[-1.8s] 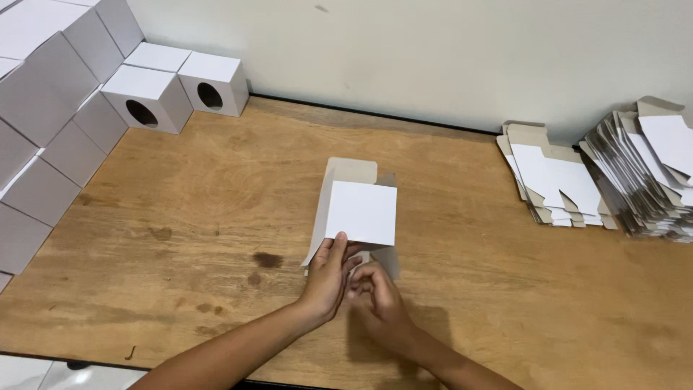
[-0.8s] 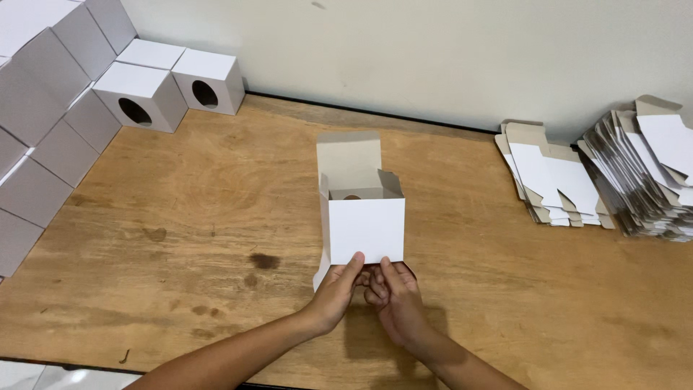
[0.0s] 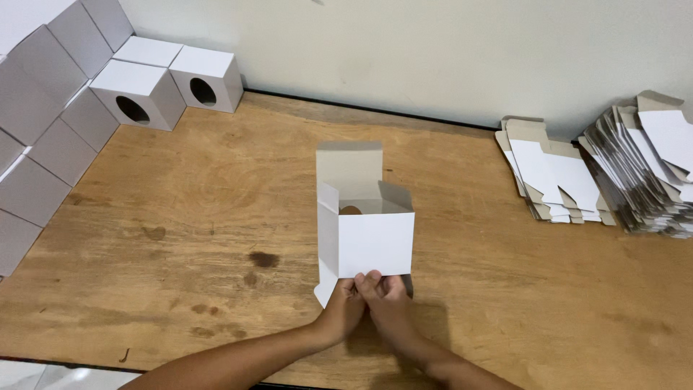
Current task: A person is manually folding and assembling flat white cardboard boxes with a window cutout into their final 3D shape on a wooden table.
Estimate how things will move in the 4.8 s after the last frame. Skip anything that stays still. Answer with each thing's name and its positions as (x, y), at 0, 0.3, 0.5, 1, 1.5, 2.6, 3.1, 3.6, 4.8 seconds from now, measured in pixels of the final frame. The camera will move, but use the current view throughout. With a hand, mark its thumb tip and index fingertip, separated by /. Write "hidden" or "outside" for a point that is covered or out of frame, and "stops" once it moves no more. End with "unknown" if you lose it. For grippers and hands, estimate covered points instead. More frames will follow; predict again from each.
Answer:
white cardboard box with window cutout: (368, 235) (367, 232) (367, 231) (367, 230) (372, 229) (357, 228) (373, 212) (364, 209) (367, 210)
left hand: (376, 273)/(380, 299) (372, 265)/(378, 292) (368, 263)/(376, 300) (361, 258)/(381, 297) (370, 261)/(374, 283) (348, 249)/(353, 222) (366, 264)/(350, 245) (357, 248)/(341, 250) (354, 250)/(351, 253)
right hand: (357, 276)/(365, 281) (382, 261)/(377, 290) (387, 259)/(378, 295) (384, 261)/(378, 293) (383, 261)/(380, 295) (377, 271)/(377, 246) (412, 247)/(401, 253) (388, 258)/(387, 241) (375, 263)/(374, 250)

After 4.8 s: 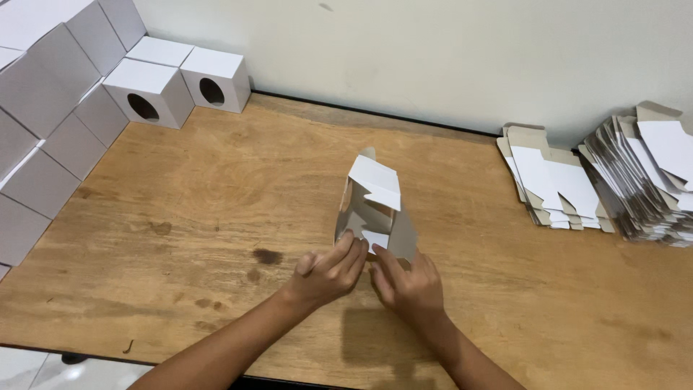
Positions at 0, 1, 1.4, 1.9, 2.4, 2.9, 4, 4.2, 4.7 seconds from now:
white cardboard box with window cutout: (370, 209) (374, 214) (379, 214) (364, 213) (375, 213) (374, 209) (376, 214) (377, 212) (376, 222)
left hand: (357, 247)/(354, 251) (356, 250)/(360, 250) (352, 246)/(344, 264) (373, 262)/(364, 238) (346, 255)/(364, 252) (376, 290)/(377, 264) (366, 269)/(371, 239) (360, 264)/(370, 239) (374, 290)/(370, 243)
right hand: (377, 263)/(377, 249) (389, 257)/(387, 256) (385, 256)/(392, 259) (375, 266)/(386, 247) (386, 280)/(424, 232) (389, 254)/(414, 228) (389, 249)/(389, 234) (390, 241)/(385, 227) (381, 251)/(375, 253)

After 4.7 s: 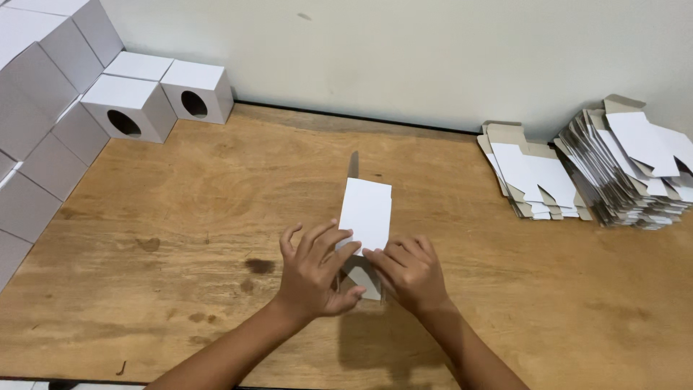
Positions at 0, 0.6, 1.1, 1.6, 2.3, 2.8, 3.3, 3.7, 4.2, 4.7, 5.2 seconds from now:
white cardboard box with window cutout: (365, 225) (373, 230) (381, 232) (367, 230) (356, 224) (350, 216) (347, 217) (345, 219) (341, 221) stops
left hand: (367, 291)/(361, 246) (359, 274)/(351, 226) (375, 307)/(364, 240) (367, 294)/(349, 242) (367, 276)/(348, 244) (352, 263)/(335, 229) (346, 253)/(326, 234) (349, 256)/(340, 238) (344, 253)/(345, 248) (351, 267)/(351, 252) (351, 264)/(347, 256)
right hand: (372, 253)/(367, 255) (379, 251)/(377, 249) (371, 257)/(375, 247) (382, 266)/(378, 239) (378, 264)/(385, 259) (385, 245)/(374, 249) (388, 248)/(389, 238) (381, 256)/(382, 256) (377, 254)/(374, 251) (381, 247)/(371, 244) (380, 245)/(381, 245)

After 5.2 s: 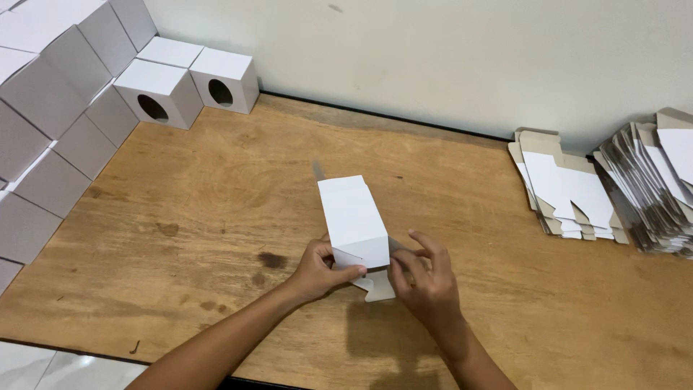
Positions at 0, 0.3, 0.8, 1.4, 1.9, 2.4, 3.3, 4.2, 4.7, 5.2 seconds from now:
left hand: (365, 270)/(362, 261) (369, 278)/(367, 265) (368, 272)/(368, 261) (367, 268)/(368, 263) (368, 266)/(368, 262) (366, 262)/(366, 248) (355, 242)/(356, 241) (364, 263)/(367, 244) stops
right hand: (397, 255)/(398, 254) (378, 269)/(396, 269) (376, 266)/(390, 275) (378, 266)/(391, 272) (381, 264)/(394, 266) (381, 261)/(390, 264) (385, 273)/(388, 262) (373, 273)/(394, 272) (377, 265)/(393, 274) (381, 263)/(396, 274)

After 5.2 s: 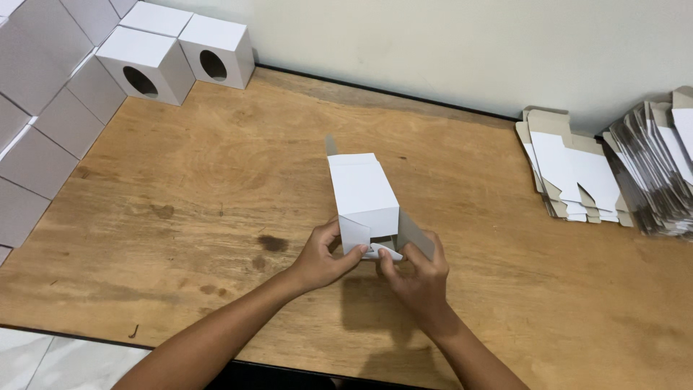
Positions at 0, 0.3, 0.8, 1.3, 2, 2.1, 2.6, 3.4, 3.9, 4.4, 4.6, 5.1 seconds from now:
left hand: (365, 246)/(367, 230) (364, 245)/(366, 224) (362, 250)/(367, 231) (363, 240)/(362, 224) (371, 245)/(373, 230) (368, 242)/(372, 230) (375, 254)/(375, 237) (375, 252)/(368, 235) (376, 256)/(370, 240) (373, 257)/(368, 240) stops
right hand: (385, 247)/(401, 259) (391, 249)/(392, 243) (395, 245)/(389, 232) (393, 245)/(393, 250) (384, 248)/(376, 242) (383, 249)/(379, 242) (375, 259)/(390, 231) (377, 255)/(396, 228) (377, 252)/(395, 238) stops

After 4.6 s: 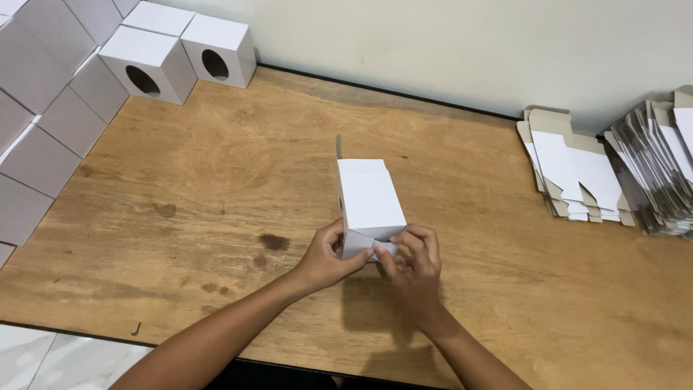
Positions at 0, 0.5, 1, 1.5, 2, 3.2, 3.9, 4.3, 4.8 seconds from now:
white cardboard box with window cutout: (370, 207) (372, 208) (374, 206) (372, 205) (375, 200) (391, 221) (382, 216) (377, 216) (374, 216)
left hand: (373, 254)/(369, 236) (372, 256)/(370, 232) (371, 257)/(361, 231) (372, 251)/(366, 231) (370, 251)/(364, 233) (369, 250)/(363, 244) (371, 248)/(371, 239) (364, 249)/(366, 231) (356, 256)/(364, 232)
right hand: (381, 248)/(396, 240) (380, 247)/(394, 239) (383, 248)/(401, 227) (379, 249)/(413, 217) (380, 255)/(412, 237) (382, 261)/(409, 215) (383, 248)/(396, 251) (403, 243)/(432, 207) (397, 245)/(437, 199)

